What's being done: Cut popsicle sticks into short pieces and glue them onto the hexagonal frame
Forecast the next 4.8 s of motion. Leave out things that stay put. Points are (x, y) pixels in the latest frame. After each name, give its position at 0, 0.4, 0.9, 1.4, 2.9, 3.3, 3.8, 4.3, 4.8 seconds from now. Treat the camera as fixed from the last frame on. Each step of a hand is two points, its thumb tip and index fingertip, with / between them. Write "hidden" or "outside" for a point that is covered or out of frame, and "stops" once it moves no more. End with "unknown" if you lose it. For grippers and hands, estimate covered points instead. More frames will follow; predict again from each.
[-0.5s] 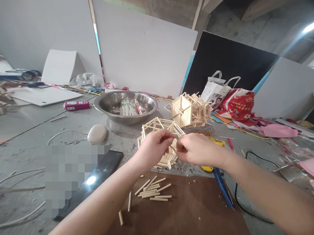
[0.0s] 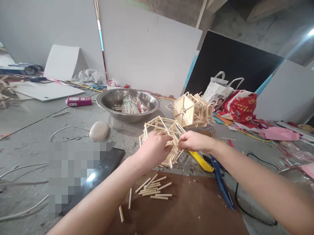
left hand: (172, 146)/(174, 143) (172, 156)/(171, 143) (177, 157)/(170, 146) (178, 157)/(170, 148) (177, 157)/(171, 148) (178, 156)/(171, 148) (179, 156)/(172, 147) (177, 159)/(171, 148) (170, 142)/(170, 140)
right hand: (179, 149)/(182, 150) (178, 148)/(182, 150) (178, 149)/(182, 150) (178, 150)/(182, 150) (177, 150)/(182, 150) (175, 145)/(178, 146) (174, 144)/(177, 146) (178, 143)/(181, 145) (185, 157)/(184, 158)

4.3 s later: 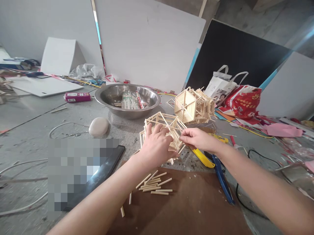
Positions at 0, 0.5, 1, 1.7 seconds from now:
left hand: (178, 156)/(172, 144) (171, 139)/(170, 137) (173, 129)/(162, 140) (178, 139)/(177, 144)
right hand: (178, 139)/(182, 142) (186, 154)/(185, 155) (171, 183)/(170, 184) (192, 157)/(192, 163)

